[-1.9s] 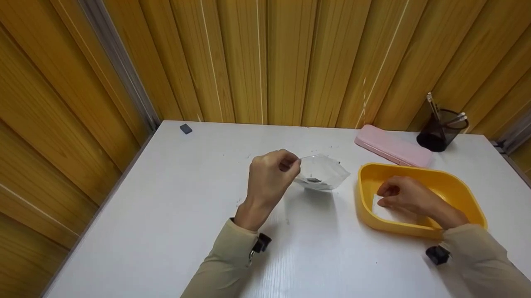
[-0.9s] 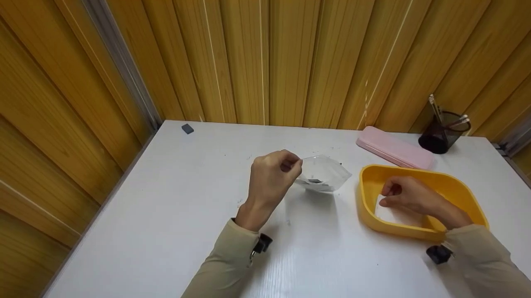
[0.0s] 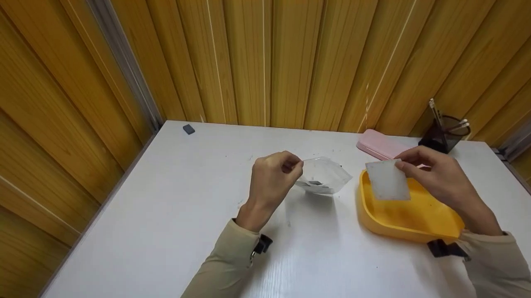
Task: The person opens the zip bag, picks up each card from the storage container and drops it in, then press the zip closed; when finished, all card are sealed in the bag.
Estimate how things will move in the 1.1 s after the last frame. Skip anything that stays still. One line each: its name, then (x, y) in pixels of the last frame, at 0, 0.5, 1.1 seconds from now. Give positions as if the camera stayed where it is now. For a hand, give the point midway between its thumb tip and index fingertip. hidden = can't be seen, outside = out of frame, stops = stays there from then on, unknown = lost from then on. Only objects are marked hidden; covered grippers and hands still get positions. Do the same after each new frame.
gray card: (387, 180) (364, 155) (357, 148)
right hand: (403, 165) (397, 150) (400, 149)

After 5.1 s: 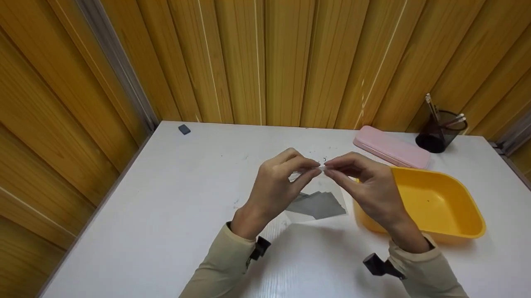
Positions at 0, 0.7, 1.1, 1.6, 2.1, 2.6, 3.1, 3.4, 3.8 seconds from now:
clear plastic zip bag: (317, 194) (320, 195) (321, 194) (320, 196) (322, 196) (328, 194) (340, 188) (347, 185) (355, 182)
right hand: (333, 174) (333, 176) (334, 174) (331, 177) (331, 175) (341, 171) (358, 161) (370, 157) (380, 152)

